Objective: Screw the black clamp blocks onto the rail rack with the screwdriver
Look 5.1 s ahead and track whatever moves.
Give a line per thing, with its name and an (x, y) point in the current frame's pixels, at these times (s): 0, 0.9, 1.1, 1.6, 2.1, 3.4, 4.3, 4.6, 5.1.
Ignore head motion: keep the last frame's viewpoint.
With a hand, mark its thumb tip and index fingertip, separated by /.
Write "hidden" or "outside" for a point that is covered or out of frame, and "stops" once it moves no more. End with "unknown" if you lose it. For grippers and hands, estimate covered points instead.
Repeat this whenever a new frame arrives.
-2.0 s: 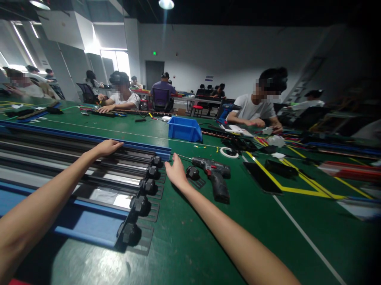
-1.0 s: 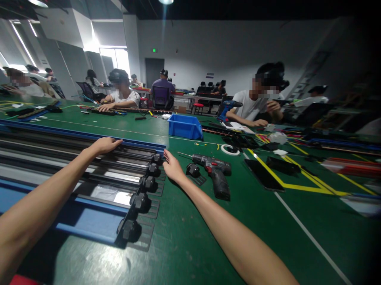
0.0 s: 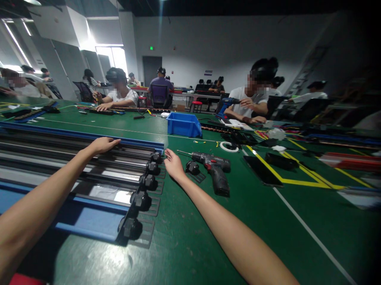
blue and black rail rack: (74, 177) (74, 177) (74, 177) (74, 177) (74, 177) (61, 181) (38, 198) stops
right hand: (166, 160)/(165, 148) (163, 163)/(161, 150) (164, 163)/(162, 150) (164, 164)/(162, 150) (150, 168)/(149, 153) (89, 258)/(95, 237) outside/(63, 279) outside/(60, 283) outside/(66, 283)

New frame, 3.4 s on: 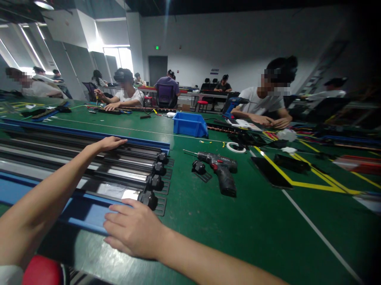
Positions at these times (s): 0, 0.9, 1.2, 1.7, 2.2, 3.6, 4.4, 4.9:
black clamp block with slotted plate: (200, 169) (200, 169) (200, 169) (200, 169) hidden (171, 157) stops
blue and black rail rack: (79, 176) (58, 190) (56, 193) (56, 193) (71, 189) stops
right hand: (105, 247)/(109, 229) outside/(83, 263) outside/(81, 266) outside/(86, 267) (174, 168)/(175, 159) (176, 162)/(172, 152) stops

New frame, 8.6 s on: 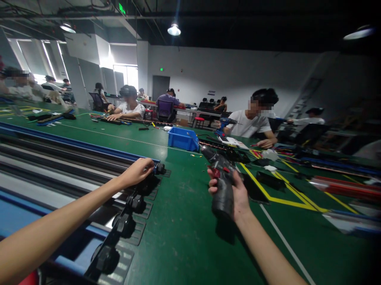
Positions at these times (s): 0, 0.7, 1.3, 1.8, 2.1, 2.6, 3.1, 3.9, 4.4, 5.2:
black and red cordless screwdriver: (221, 176) (200, 195) (200, 196) (201, 195) (201, 195) (201, 196) (201, 196) (203, 177) (199, 176) (199, 176)
left hand: (153, 168)/(154, 169) (154, 167)/(154, 168) (155, 167)/(154, 169) (155, 167)/(154, 170) (155, 167)/(154, 170) (155, 168)/(153, 172) (156, 167)/(154, 173) (160, 164)/(160, 158) (158, 166)/(159, 160) (159, 166)/(158, 164)
right hand: (228, 172)/(214, 170) (198, 192)/(193, 193) (197, 194)/(193, 194) (198, 194)/(193, 194) (198, 194)/(192, 195) (198, 195)/(193, 195) (198, 195)/(192, 195) (200, 174)/(196, 174) (197, 175)/(193, 175) (196, 175)/(191, 176)

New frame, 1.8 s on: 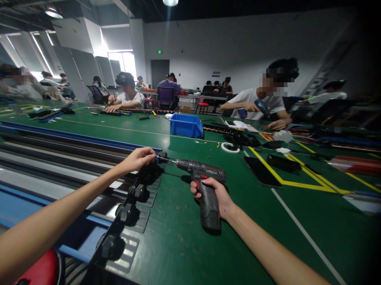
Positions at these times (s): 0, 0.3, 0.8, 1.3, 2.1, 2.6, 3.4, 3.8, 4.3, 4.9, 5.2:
black and red cordless screwdriver: (206, 182) (206, 182) (206, 183) (206, 183) (208, 162) (204, 162) stops
left hand: (156, 156)/(155, 159) (156, 156)/(154, 159) (155, 157)/(154, 161) (156, 156)/(155, 162) (161, 153)/(161, 146) (160, 155)/(161, 149) (161, 155)/(160, 152) (162, 157)/(154, 159) stops
right hand: (202, 181)/(197, 182) (203, 181)/(197, 182) (202, 182)/(197, 182) (203, 182)/(197, 183) (205, 161)/(200, 161) (202, 162)/(197, 162) (200, 162)/(195, 163) (198, 161)/(195, 163) (196, 161)/(195, 163) (196, 162)/(194, 162) (199, 163)/(196, 163)

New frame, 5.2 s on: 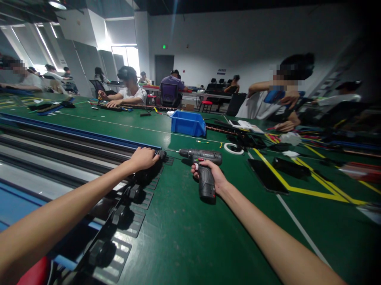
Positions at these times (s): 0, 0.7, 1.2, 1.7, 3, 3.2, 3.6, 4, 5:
black and red cordless screwdriver: (204, 165) (256, 186) (255, 188) (254, 189) (231, 202) stops
left hand: (161, 155)/(153, 158) (160, 156)/(154, 155) (159, 156)/(155, 153) (161, 157)/(157, 152) (172, 166)/(173, 166) stops
right hand: (200, 164)/(196, 164) (254, 183)/(248, 179) (250, 182)/(246, 179) (250, 184)/(246, 180) (228, 196)/(220, 198) (228, 196)/(219, 198) stops

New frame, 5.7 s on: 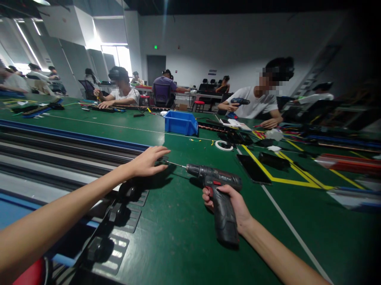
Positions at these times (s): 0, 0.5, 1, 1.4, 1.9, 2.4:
black and red cordless screwdriver: (219, 193) (201, 172) (198, 171) (196, 170) (194, 170) (197, 172)
left hand: (165, 165)/(171, 153) (153, 149)/(146, 156) (154, 151)/(143, 159) stops
right hand: (216, 188)/(207, 191) (198, 169)/(194, 170) (194, 170)/(190, 172) (191, 169)/(188, 172) (189, 170)/(186, 172) (192, 170)/(189, 172)

